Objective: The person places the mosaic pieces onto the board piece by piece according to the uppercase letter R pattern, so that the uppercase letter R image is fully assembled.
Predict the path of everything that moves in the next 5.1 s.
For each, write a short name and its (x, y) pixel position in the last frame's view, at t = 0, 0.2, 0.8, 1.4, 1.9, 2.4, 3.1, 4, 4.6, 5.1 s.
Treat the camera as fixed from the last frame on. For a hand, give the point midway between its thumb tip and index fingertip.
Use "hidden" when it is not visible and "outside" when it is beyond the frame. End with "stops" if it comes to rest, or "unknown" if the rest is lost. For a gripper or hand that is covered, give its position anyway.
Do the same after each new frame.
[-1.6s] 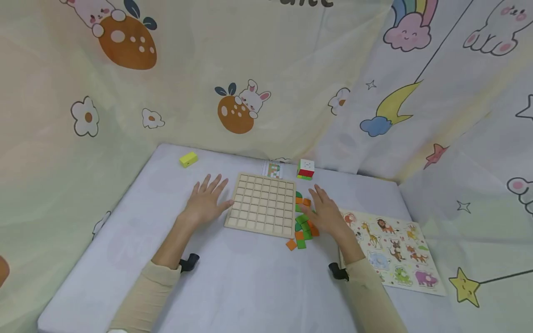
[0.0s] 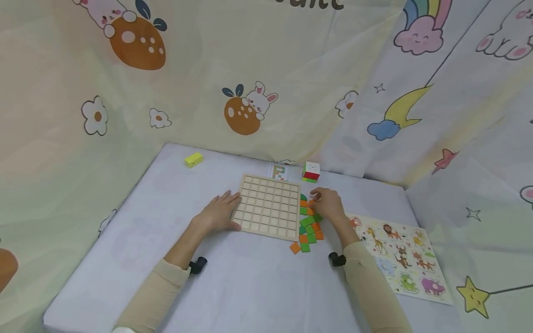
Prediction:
orange square tile: (311, 203) (310, 203) (303, 196) (281, 191) (269, 185) (262, 187) stops
right hand: (313, 200) (313, 199) (306, 191) (285, 185) (272, 181) (264, 182) (265, 184) (288, 190) (301, 201) (308, 210)

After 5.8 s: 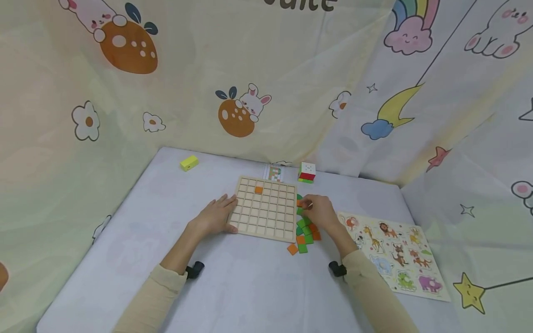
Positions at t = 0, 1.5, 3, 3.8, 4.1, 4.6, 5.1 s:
green square tile: (300, 211) (271, 190) (267, 191) stops
right hand: (303, 209) (273, 185) (280, 188) (302, 200) (303, 203) (303, 204) (301, 196)

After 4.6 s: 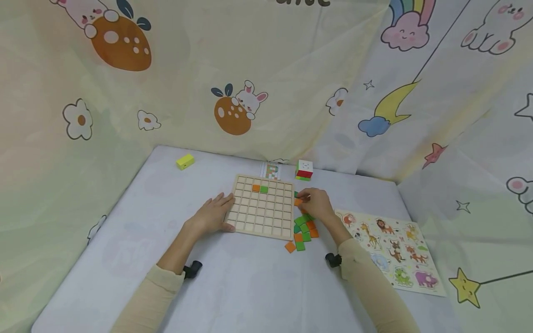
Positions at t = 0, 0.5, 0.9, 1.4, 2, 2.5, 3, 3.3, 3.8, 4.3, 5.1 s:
orange square tile: (298, 202) (296, 197) (284, 193) (274, 190) stops
dark green quarter-circle tile: (297, 194) (297, 194) (297, 194) (297, 194) (297, 194) (297, 194) (297, 194) (297, 195) (298, 196) (294, 192) (280, 192)
right hand: (300, 202) (298, 194) (287, 190) (277, 186) (274, 188) (285, 187) (298, 191) (299, 194) (299, 194) (297, 188) (282, 187)

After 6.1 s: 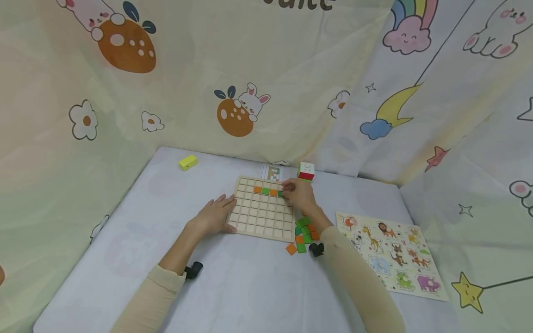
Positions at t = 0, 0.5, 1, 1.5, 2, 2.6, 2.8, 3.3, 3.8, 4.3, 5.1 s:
green square tile: (306, 220) (306, 220) (306, 220) (306, 220) (306, 219) (302, 210) (296, 206) (279, 200) (264, 198) (256, 196) (256, 197)
right hand: (284, 190) (293, 192) (303, 203) (307, 216) (309, 217) (306, 207) (300, 203) (282, 195) (267, 191) (260, 192) (272, 190)

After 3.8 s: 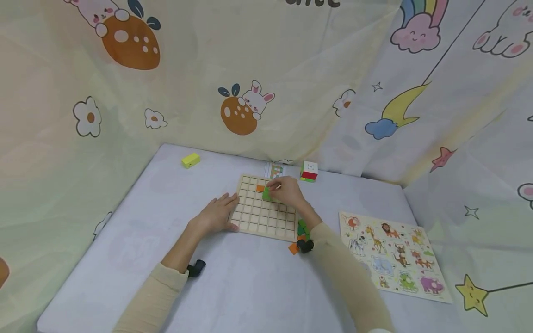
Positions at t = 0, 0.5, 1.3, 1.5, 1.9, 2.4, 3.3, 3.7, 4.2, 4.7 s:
orange square tile: (309, 211) (309, 211) hidden hidden hidden (310, 208) (294, 201) (277, 199) (260, 202) (258, 203)
right hand: (270, 191) (263, 191) (275, 189) (285, 190) (302, 197) (311, 207) (296, 198) (278, 196) (262, 197) (260, 199)

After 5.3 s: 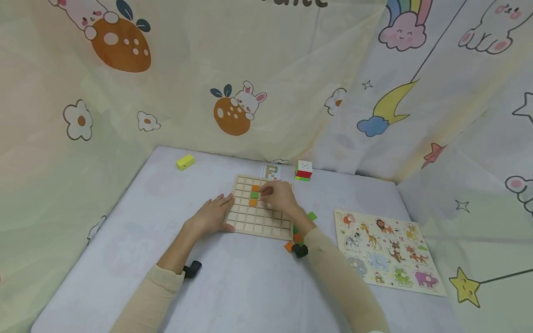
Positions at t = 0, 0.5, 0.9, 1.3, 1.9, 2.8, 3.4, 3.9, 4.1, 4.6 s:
green square tile: (311, 216) (311, 216) (311, 216) (311, 216) (305, 214) (294, 209) (272, 201) (263, 203) stops
right hand: (261, 196) (280, 195) (294, 200) (305, 205) (314, 214) (295, 201) (275, 196) (267, 198) stops

